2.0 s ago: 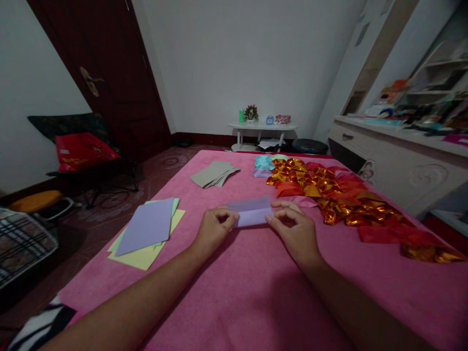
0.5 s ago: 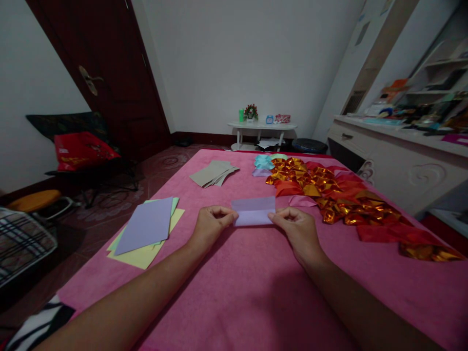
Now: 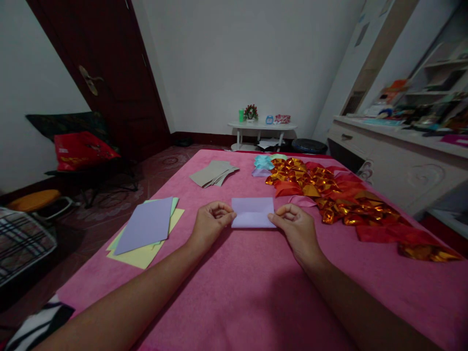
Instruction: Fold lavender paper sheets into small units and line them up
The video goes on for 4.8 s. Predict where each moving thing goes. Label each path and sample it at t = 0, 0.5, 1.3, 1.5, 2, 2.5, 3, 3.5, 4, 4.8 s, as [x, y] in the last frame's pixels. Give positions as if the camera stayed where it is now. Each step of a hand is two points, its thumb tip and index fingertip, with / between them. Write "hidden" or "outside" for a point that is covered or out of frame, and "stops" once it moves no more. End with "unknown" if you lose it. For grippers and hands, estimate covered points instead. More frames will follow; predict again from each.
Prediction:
folded lavender paper sheet: [253, 213] [247, 220] [248, 223] [249, 223] [250, 223] [248, 223] [251, 223] [246, 223] [250, 223] [245, 226]
left hand: [237, 214]/[232, 215] [229, 216]/[234, 214] [243, 224]/[243, 223] [245, 222]/[241, 222] [250, 226]/[242, 222] [245, 227]/[240, 221] [239, 224]/[236, 221] [240, 240]/[239, 222] [243, 231]/[246, 232] [243, 245]/[250, 244]
right hand: [269, 215]/[279, 217] [266, 227]/[259, 225] [264, 228]/[252, 227] [264, 228]/[253, 227] [264, 228]/[255, 226] [265, 226]/[258, 221] [214, 251]/[231, 210] [260, 253]/[266, 221] [274, 242]/[259, 220] [266, 240]/[257, 240]

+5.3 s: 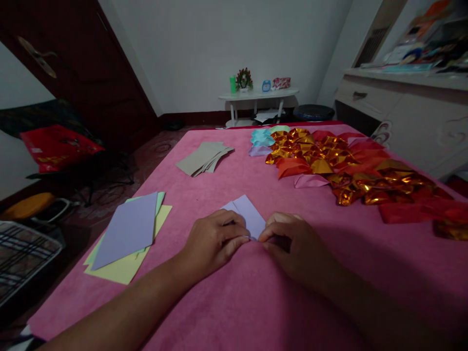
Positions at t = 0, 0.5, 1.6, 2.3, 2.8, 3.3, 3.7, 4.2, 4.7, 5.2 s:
folded lavender paper sheet: [246, 216] [247, 215] [246, 216] [245, 218] [247, 215] [256, 214] [255, 214] [253, 210] stops
left hand: [247, 239]/[253, 239] [246, 235]/[244, 239] [244, 231]/[240, 239] [245, 234]/[249, 234] [251, 240]/[252, 237] unknown
right hand: [273, 243]/[265, 248] [260, 242]/[264, 248] [262, 238]/[264, 246] [265, 238]/[263, 232] [258, 213]/[259, 208] [279, 223]/[270, 210] [268, 229]/[256, 230] [262, 225]/[258, 233] [259, 224]/[261, 231] [264, 229]/[263, 234]

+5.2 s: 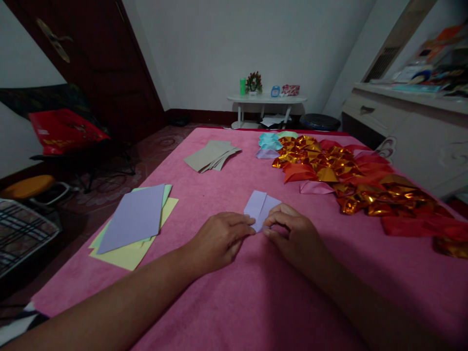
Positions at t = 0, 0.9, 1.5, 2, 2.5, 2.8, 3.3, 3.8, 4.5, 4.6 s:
folded lavender paper sheet: [260, 210] [259, 210] [259, 210] [259, 209] [259, 209] [258, 209] [261, 210] [253, 218] stops
left hand: [243, 236]/[258, 234] [245, 237]/[261, 234] [243, 234]/[257, 234] [244, 232]/[260, 230] [243, 233]/[261, 229] [242, 232]/[262, 229] [251, 221]/[253, 221] [249, 245]/[255, 243] [250, 241]/[255, 240] [249, 241]/[255, 240]
right hand: [269, 230]/[268, 234] [269, 223]/[272, 230] [270, 221]/[272, 230] [271, 222]/[273, 228] [271, 221]/[273, 227] [267, 226]/[269, 228] [275, 230]/[267, 234] [276, 232]/[272, 234] [269, 239]/[269, 239] [269, 240]/[268, 239]

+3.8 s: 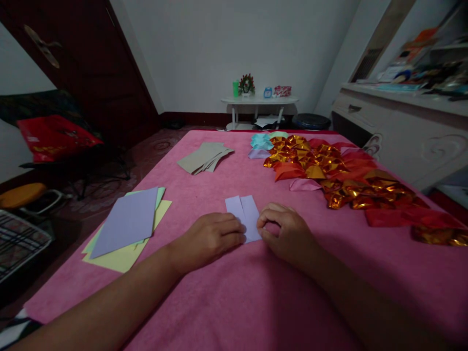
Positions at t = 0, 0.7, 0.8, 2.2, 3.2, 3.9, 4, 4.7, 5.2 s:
left hand: [240, 242]/[246, 240] [241, 239]/[246, 237] [240, 238]/[246, 237] [245, 229]/[240, 232] [244, 227]/[237, 231] [245, 231]/[245, 234] [247, 237]/[247, 238] [248, 244]/[252, 236] [248, 242]/[253, 238]
right hand: [267, 228]/[262, 231] [260, 236]/[259, 235] [260, 237]/[259, 235] [262, 236]/[256, 238] [261, 237]/[255, 232] [260, 236]/[251, 230] [263, 233]/[253, 228] [269, 229]/[258, 226] [265, 225]/[263, 230]

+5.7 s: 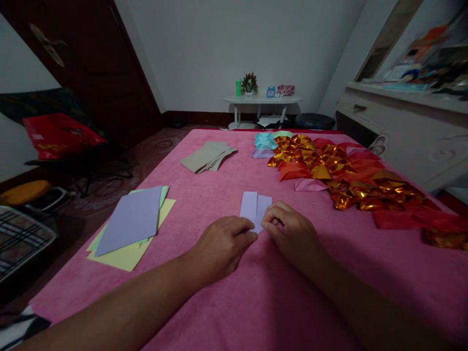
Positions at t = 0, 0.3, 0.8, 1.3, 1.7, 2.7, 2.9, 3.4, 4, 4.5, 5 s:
folded lavender paper sheet: [254, 211] [255, 210] [258, 217] [259, 222] [256, 222] [254, 221] [254, 222] [270, 202] [269, 192] [268, 197] [264, 191]
left hand: [254, 242]/[260, 238] [251, 241]/[261, 236] [242, 231]/[257, 227] [244, 232]/[256, 232] [244, 241]/[253, 232] [245, 239]/[249, 225] [248, 240]/[248, 209] [258, 205]/[253, 208] [263, 210]/[256, 208] [272, 219]/[267, 211] [274, 216]/[270, 210]
right hand: [268, 222]/[268, 228] [267, 221]/[268, 226] [266, 237]/[265, 243] [261, 248]/[261, 261] [262, 245]/[262, 251] [264, 238]/[264, 243] [258, 241]/[259, 242] [277, 213]/[278, 217] [271, 214]/[272, 216] [277, 210]/[280, 213] [276, 206]/[280, 217]

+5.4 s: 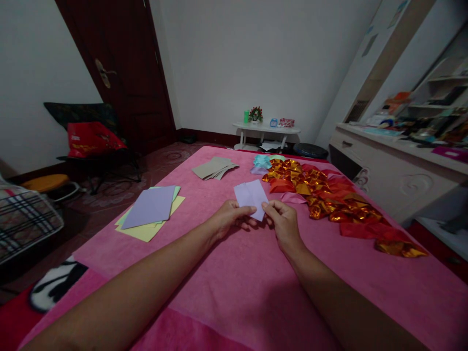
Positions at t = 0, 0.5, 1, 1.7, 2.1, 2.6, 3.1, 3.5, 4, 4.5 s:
left hand: [257, 208]/[260, 212] [255, 205]/[257, 210] [254, 203]/[256, 212] [255, 204]/[254, 215] [250, 204]/[255, 212] [252, 205]/[255, 214] [253, 204]/[256, 212] [258, 212]/[257, 208] [259, 214]/[258, 203] [239, 212]/[231, 186]
right hand: [265, 203]/[267, 216] [263, 206]/[264, 217] [264, 204]/[260, 216] [259, 206]/[260, 210] [268, 202]/[266, 217] [265, 204]/[263, 216] [267, 203]/[267, 208] [272, 201]/[268, 208] [269, 202]/[266, 207] [257, 212]/[262, 204]

